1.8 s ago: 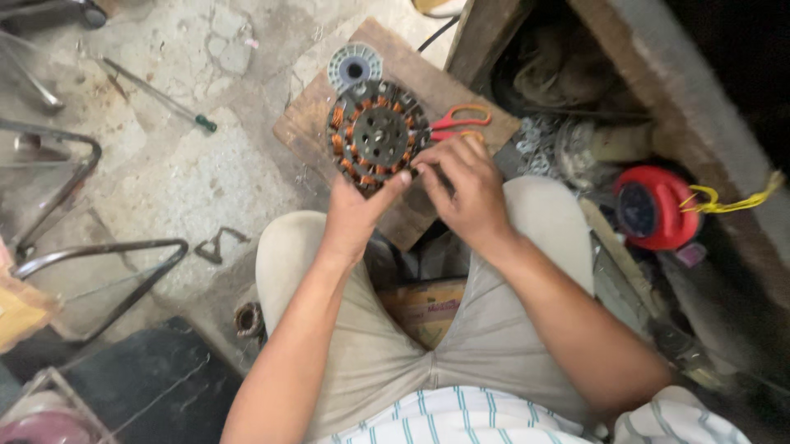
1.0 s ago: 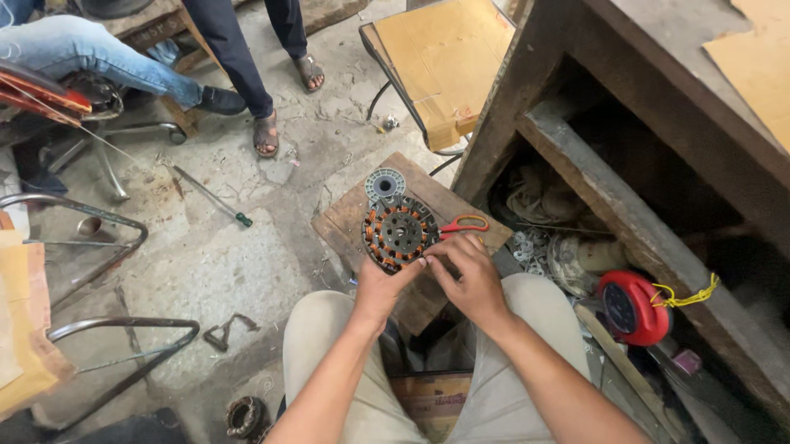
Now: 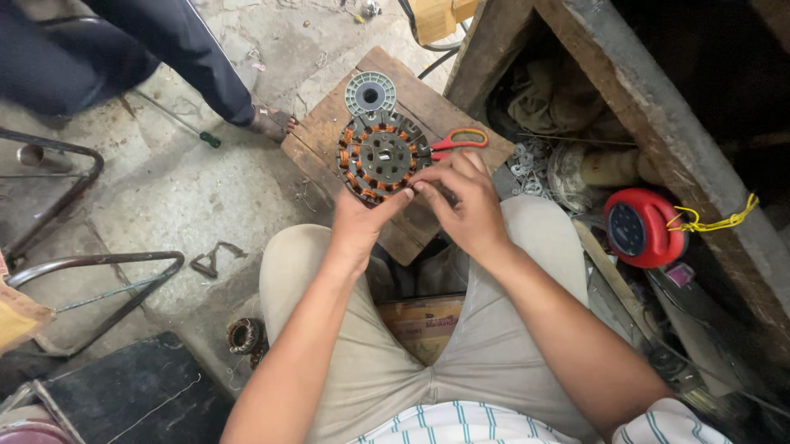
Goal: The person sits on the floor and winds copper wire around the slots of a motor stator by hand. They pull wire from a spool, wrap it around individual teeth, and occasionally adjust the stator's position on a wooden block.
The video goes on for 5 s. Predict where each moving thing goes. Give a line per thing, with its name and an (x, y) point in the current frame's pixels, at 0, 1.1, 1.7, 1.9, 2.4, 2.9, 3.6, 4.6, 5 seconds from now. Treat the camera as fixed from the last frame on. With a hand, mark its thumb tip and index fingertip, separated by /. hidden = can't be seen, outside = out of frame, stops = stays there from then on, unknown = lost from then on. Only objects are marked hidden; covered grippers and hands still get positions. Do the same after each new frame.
round motor stator with copper coils: (384, 155) (363, 149) (361, 152) (357, 152) (295, 131) (263, 132) (284, 130) stops
left hand: (408, 195)/(400, 173) (384, 189)/(371, 153) (384, 192)/(366, 154) (379, 191)/(361, 150) (327, 170)/(300, 131) (294, 159)/(273, 132) (311, 167)/(291, 133) (307, 169)/(294, 137) (311, 169)/(298, 137)
right hand: (420, 186)/(419, 176) (407, 117)/(400, 114) (403, 117)/(374, 98) (405, 125)/(388, 82) (400, 134)/(404, 85) (399, 122)/(395, 99) (361, 124)/(351, 100) (428, 51)/(418, 60) (391, 101)/(390, 102)

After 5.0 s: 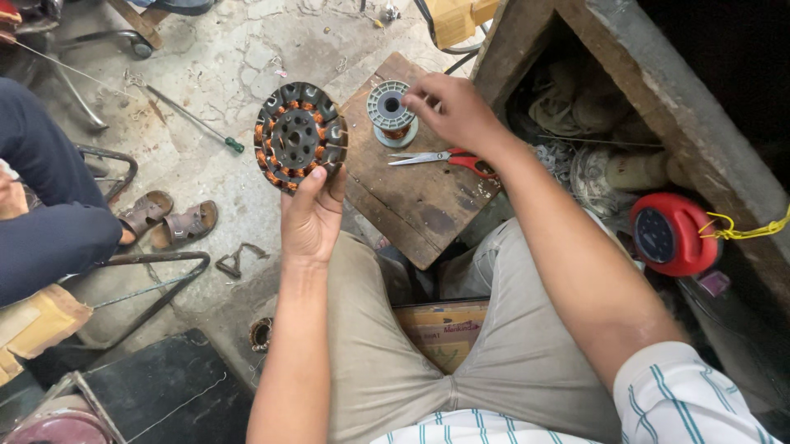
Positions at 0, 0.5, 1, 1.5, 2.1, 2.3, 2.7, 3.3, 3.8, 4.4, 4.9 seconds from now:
round motor stator with copper coils: (299, 138) (309, 143) (300, 142) (289, 146) (333, 149) (312, 148) stops
thin copper wire strand: hidden (360, 138) (396, 106) (347, 125) (402, 133) (393, 124) (426, 112) (400, 121) (397, 128) (420, 74) (445, 55)
left hand: (322, 172)/(310, 139) (348, 176)/(330, 150) (334, 175)/(315, 147) (321, 195)/(305, 166) (349, 200)/(338, 156) (337, 197)/(327, 159) stops
right hand: (403, 102)/(403, 103) (363, 146)/(350, 133) (403, 117)/(398, 109) (378, 136)/(369, 101) (382, 137)/(365, 101) (419, 95)/(411, 67) (423, 71)/(426, 20) (404, 124)/(410, 115) (403, 109)/(399, 74) (418, 70)/(413, 61) (467, 28)/(453, 40)

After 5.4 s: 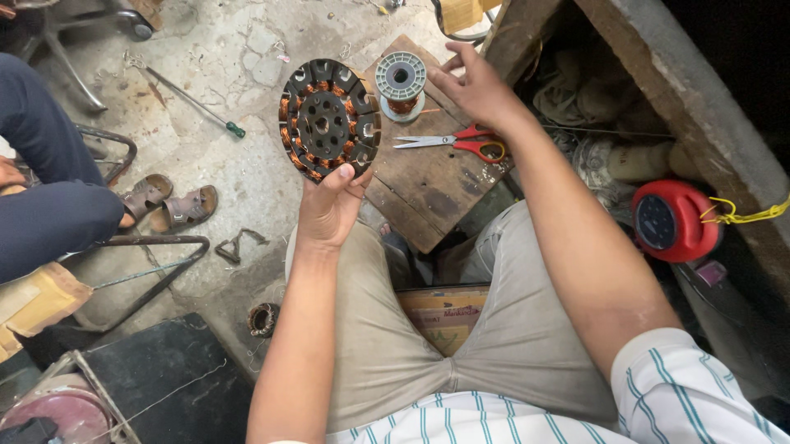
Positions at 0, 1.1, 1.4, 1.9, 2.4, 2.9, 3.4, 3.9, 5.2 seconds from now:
thin copper wire strand: (430, 111) (465, 90) (423, 69) (499, 27) (437, 79) (459, 97) (497, 87) (534, 105) (453, 79)
right hand: (431, 72)/(448, 38) (434, 67)/(432, 65) (429, 63)/(422, 66) outside (421, 88)/(432, 64) (421, 67)/(425, 59) (410, 61)/(409, 70) (535, 2)/outside (469, 37)/(456, 53)

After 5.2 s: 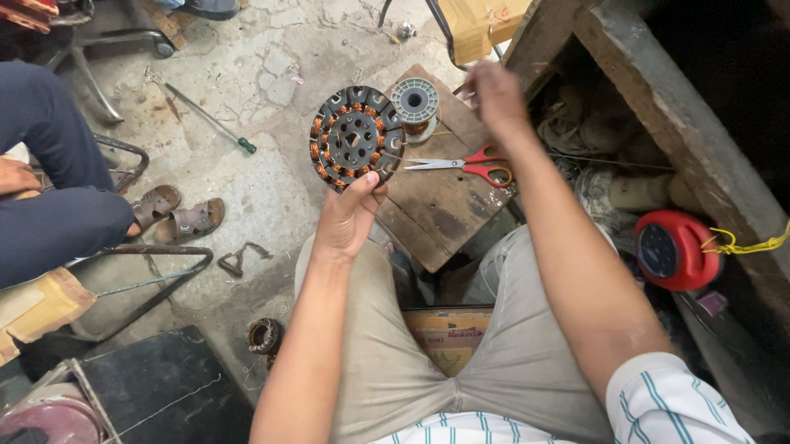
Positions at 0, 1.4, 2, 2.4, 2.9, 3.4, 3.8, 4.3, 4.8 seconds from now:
round motor stator with copper coils: (355, 139) (389, 146) (407, 150) (415, 152) (412, 144) (415, 147) (417, 147) (401, 147) (411, 151)
thin copper wire strand: (463, 105) (459, 170) (443, 208) (445, 197) (427, 199) (430, 206) (438, 188) (442, 198) (437, 193)
left hand: (372, 176)/(365, 151) (412, 189)/(401, 156) (426, 195)/(416, 166) (430, 195)/(420, 163) (415, 181)/(416, 161) (422, 185)/(422, 169) (437, 197)/(428, 168) (422, 187)/(411, 164) (426, 191)/(416, 162)
right hand: (479, 67)/(466, 81) (474, 194)/(484, 161) (451, 205)/(451, 208) (445, 203)/(445, 206) (428, 207)/(431, 215) (444, 206)/(432, 207) (464, 182)/(440, 193) (451, 191)/(447, 203) (436, 202)/(441, 208)

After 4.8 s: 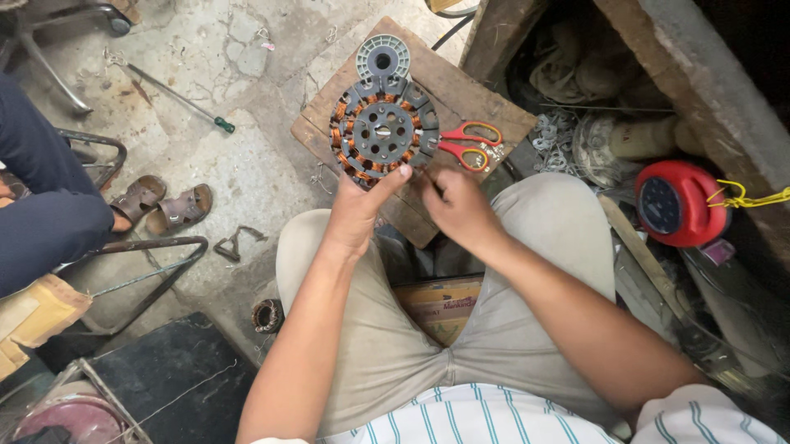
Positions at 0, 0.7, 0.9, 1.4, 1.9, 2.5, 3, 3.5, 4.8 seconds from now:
thin copper wire strand: (420, 173) (400, 188) (417, 177) (428, 173) (418, 181) (428, 176) (423, 174) (419, 179) (411, 180)
left hand: (403, 176)/(391, 143) (396, 163)/(398, 145) (406, 170)/(405, 154) (407, 178)/(399, 156) (395, 169)/(384, 143) (405, 176)/(402, 151) (398, 166)/(409, 147) (400, 166)/(406, 146) (391, 166)/(393, 144)
right hand: (419, 183)/(426, 188) (422, 189)/(407, 186) (439, 171)/(417, 180) (441, 165)/(432, 177) (427, 174)/(426, 187) (425, 183)/(417, 183) (420, 185)/(420, 192) (421, 189)/(423, 191) (418, 188)/(408, 185)

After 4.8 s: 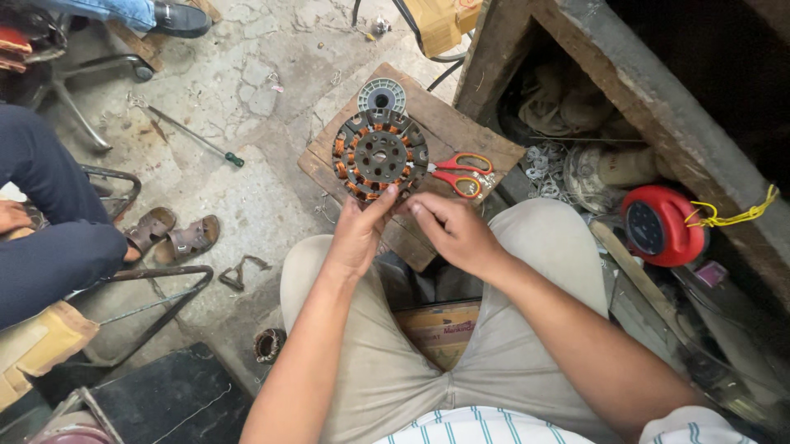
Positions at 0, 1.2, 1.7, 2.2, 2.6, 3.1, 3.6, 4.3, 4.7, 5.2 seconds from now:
round motor stator with copper coils: (379, 155) (376, 162) (375, 160) (378, 162) (398, 164) (385, 160) (393, 163) (393, 165) (368, 160) (376, 163)
thin copper wire strand: (409, 202) (422, 202) (418, 206) (414, 204) (410, 208) (404, 215) (416, 198) (432, 187) (424, 191) (419, 193)
left hand: (390, 190)/(392, 170) (398, 197)/(385, 168) (393, 193)/(386, 168) (396, 193)/(389, 170) (408, 197)/(405, 172) (398, 192)/(396, 175) (405, 196)/(406, 179) (412, 201)/(403, 180) (388, 191)/(376, 165) (394, 192)/(386, 167)
right hand: (415, 210)/(406, 207) (430, 198)/(431, 208) (421, 201)/(426, 217) (418, 210)/(429, 219) (401, 225)/(410, 229) (419, 217)/(412, 215) (435, 195)/(420, 200) (438, 186)/(437, 185) (430, 193)/(433, 193) (422, 200)/(435, 206)

